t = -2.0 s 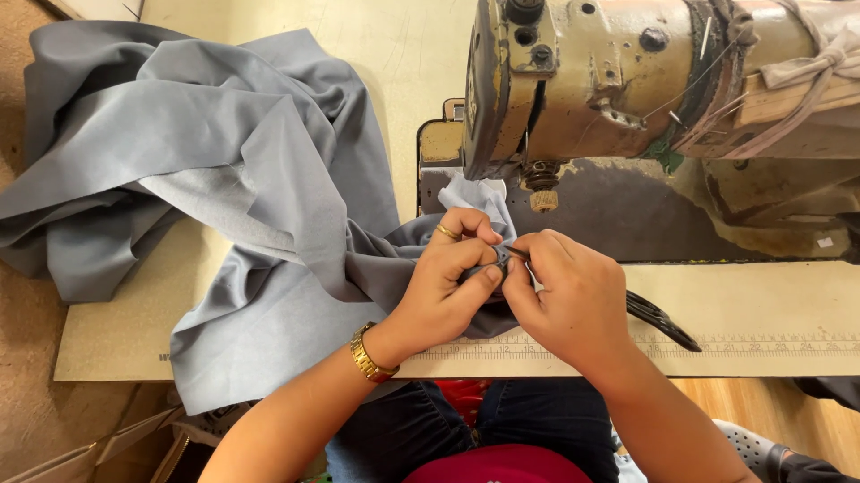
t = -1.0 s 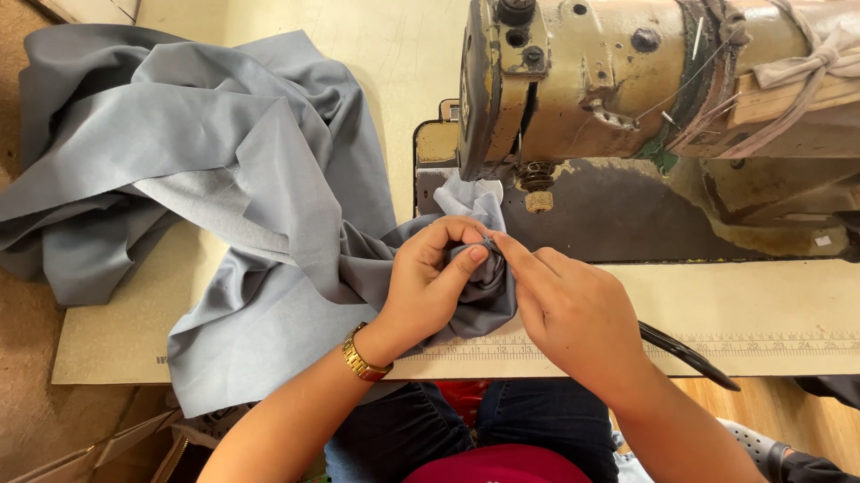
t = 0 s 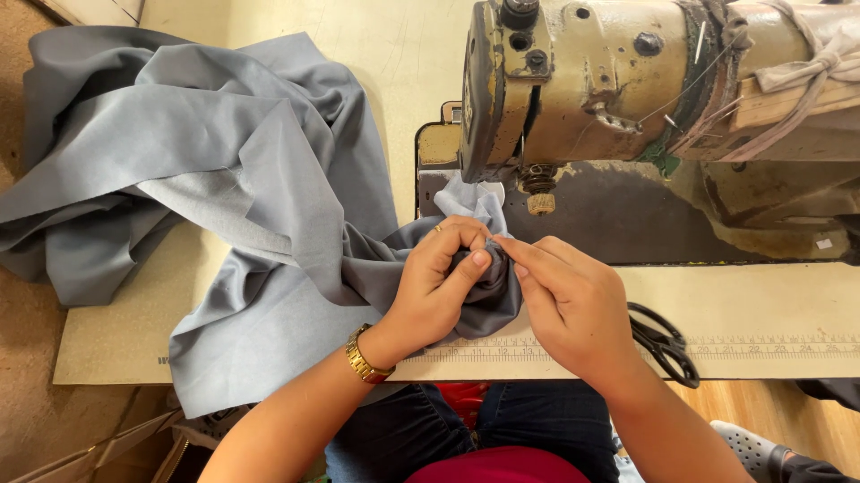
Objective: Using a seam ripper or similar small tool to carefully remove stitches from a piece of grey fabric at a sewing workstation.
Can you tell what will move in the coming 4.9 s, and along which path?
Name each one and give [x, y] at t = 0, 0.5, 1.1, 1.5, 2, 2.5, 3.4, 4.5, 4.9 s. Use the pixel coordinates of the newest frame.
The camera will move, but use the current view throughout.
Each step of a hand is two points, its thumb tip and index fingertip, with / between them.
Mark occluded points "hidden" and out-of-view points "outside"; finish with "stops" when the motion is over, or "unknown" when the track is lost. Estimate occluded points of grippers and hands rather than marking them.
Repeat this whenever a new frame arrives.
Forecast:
black-handled scissors: [602, 306] [604, 299] [597, 289] [604, 309] [606, 316] [602, 316] [604, 317] [599, 326] [619, 309]
left hand: [483, 247]/[481, 262] [489, 253]/[484, 265] [496, 268]/[487, 272] [478, 244]/[477, 252] [481, 249]/[476, 257] [483, 249]/[477, 258] [479, 249]/[476, 261] [477, 250]/[472, 261] [490, 253]/[487, 263]
right hand: [529, 264]/[499, 249] [520, 264]/[515, 247] [514, 257]/[514, 252] [519, 266]/[503, 238] [518, 269]/[501, 240] [513, 265]/[500, 244] [515, 261]/[489, 239] [513, 263]/[507, 258] [504, 264]/[504, 245]

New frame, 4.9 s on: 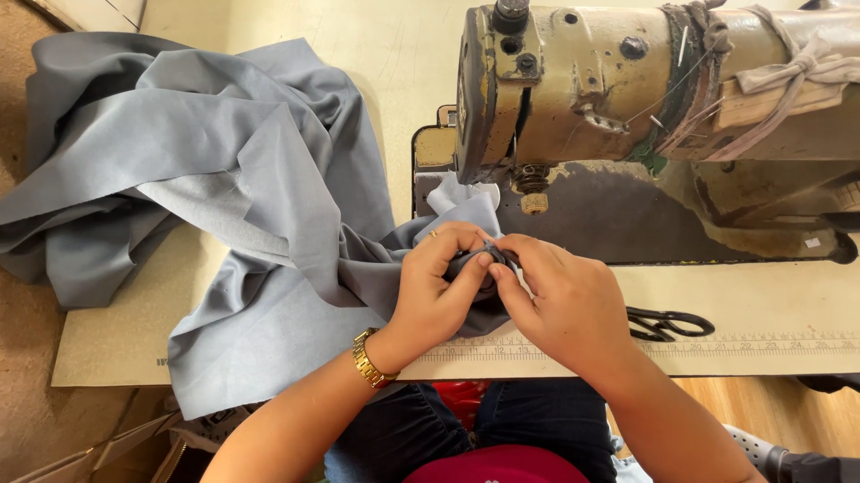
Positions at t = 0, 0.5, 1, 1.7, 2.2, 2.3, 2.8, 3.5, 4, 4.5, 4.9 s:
black-handled scissors: [613, 306] [615, 291] [603, 309] [594, 310] [597, 312] [598, 318] [610, 299] [599, 295] [605, 303] stops
right hand: [500, 263]/[501, 244] [513, 251]/[501, 221] [517, 267]/[489, 235] [516, 260]/[498, 243] [511, 263]/[512, 270] [510, 265]/[512, 274] [501, 260]/[500, 244] [512, 258]/[497, 240] [507, 265]/[497, 247] [506, 269]/[497, 249] [512, 260]/[498, 250]

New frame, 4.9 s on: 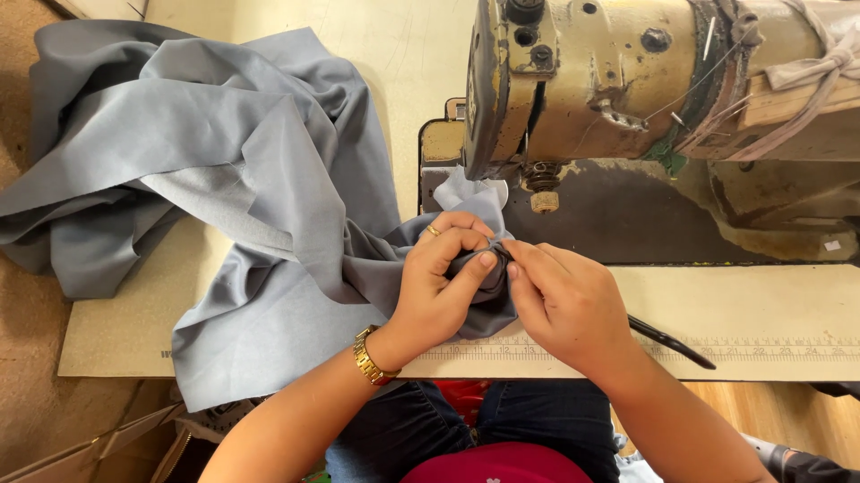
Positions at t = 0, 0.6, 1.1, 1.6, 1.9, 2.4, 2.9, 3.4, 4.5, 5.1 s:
black-handled scissors: [611, 310] [601, 303] [607, 308] [609, 312] [611, 311] [612, 307] [617, 307] [624, 300] [662, 273] [662, 273]
left hand: [488, 250]/[485, 262] [493, 260]/[489, 268] [482, 245]/[480, 259] [489, 255]/[484, 266] [487, 252]/[483, 263] [490, 256]/[487, 267] [493, 257]/[491, 265] [500, 268]/[500, 275] [467, 229]/[470, 231] [502, 281]/[468, 249]
right hand: [517, 262]/[504, 250] [522, 263]/[504, 256] [517, 260]/[505, 251] [514, 259]/[511, 251] [513, 260]/[510, 252] [512, 262]/[510, 253] [529, 253]/[510, 261] [532, 262]/[518, 276] [562, 250]/[560, 233] [512, 271]/[520, 273]

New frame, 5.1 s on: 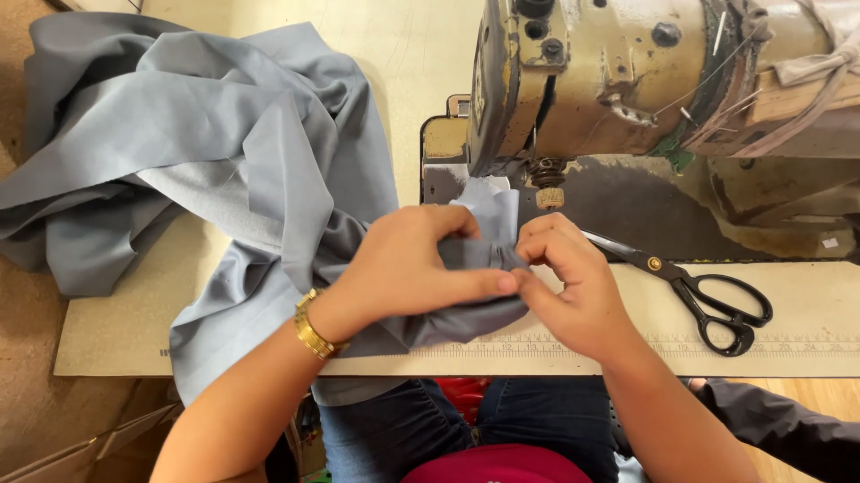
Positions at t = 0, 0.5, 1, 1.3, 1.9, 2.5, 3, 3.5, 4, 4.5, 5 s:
black-handled scissors: [662, 268] [662, 268] [662, 268] [662, 268] [662, 268] [662, 268] [663, 265] [660, 333] [620, 341] [628, 345] [623, 333]
left hand: [506, 276]/[471, 245] [493, 272]/[488, 263] [484, 271]/[483, 277] [513, 287]/[491, 280] [492, 270]/[495, 283] [504, 279]/[503, 290] [467, 240]/[466, 249] [489, 252]/[484, 262] [486, 260]/[489, 266] [490, 265]/[488, 264] [490, 267]/[493, 264]
right hand: [514, 266]/[523, 268] [534, 266]/[541, 277] [508, 278]/[500, 261] [512, 272]/[511, 272] [524, 263]/[512, 277] [511, 280]/[512, 288] [592, 254]/[606, 222] [575, 299]/[544, 260] [542, 297]/[506, 252] [548, 293]/[509, 254] [548, 291]/[514, 261]

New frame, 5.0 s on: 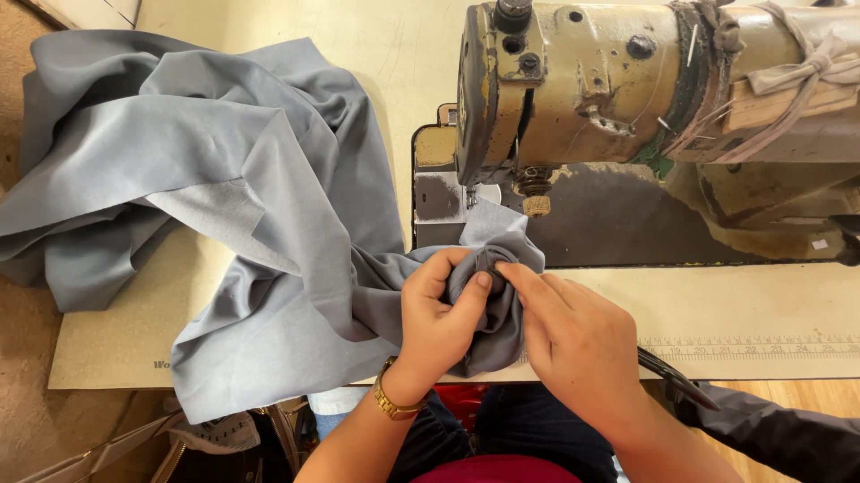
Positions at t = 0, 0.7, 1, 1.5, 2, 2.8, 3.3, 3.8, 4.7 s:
black-handled scissors: [613, 339] [608, 347] [616, 348] [617, 345] [609, 342] [634, 331] [624, 301] [621, 293] [616, 338]
left hand: [482, 275]/[485, 271] [483, 274]/[478, 277] [482, 271]/[479, 272] [484, 275]/[482, 271] [491, 279]/[486, 279] [482, 275]/[484, 277] [494, 278]/[493, 292] [500, 274]/[497, 282] [482, 269]/[486, 279]
right hand: [540, 298]/[506, 269] [536, 303]/[501, 264] [539, 304]/[504, 264] [535, 301]/[503, 263] [526, 296]/[501, 261] [534, 300]/[523, 263] [518, 273]/[520, 271] [520, 272]/[518, 266] [546, 287]/[510, 263]

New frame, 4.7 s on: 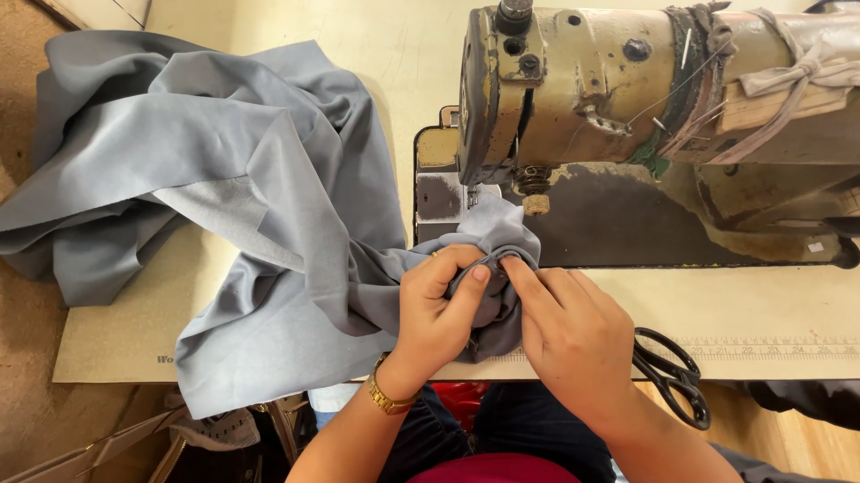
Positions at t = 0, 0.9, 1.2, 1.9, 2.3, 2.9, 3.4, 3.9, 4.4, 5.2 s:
black-handled scissors: [611, 333] [607, 329] [600, 327] [610, 309] [607, 308] [610, 337] [604, 336] [599, 332] [609, 325] [592, 304]
left hand: [481, 266]/[485, 276] [481, 271]/[485, 279] [483, 273]/[486, 280] [485, 272]/[487, 298] [497, 280]/[495, 302] [483, 274]/[481, 277] [483, 277]/[481, 281] [486, 277]/[486, 280] [476, 274]/[475, 283] [477, 270]/[479, 283]
right hand: [544, 284]/[509, 261] [533, 286]/[504, 263] [534, 288]/[506, 263] [506, 285]/[505, 268] [517, 274]/[514, 270] [525, 293]/[509, 271] [521, 290]/[508, 265] [517, 287]/[508, 264] [507, 300]/[518, 278] [526, 283]/[504, 269]

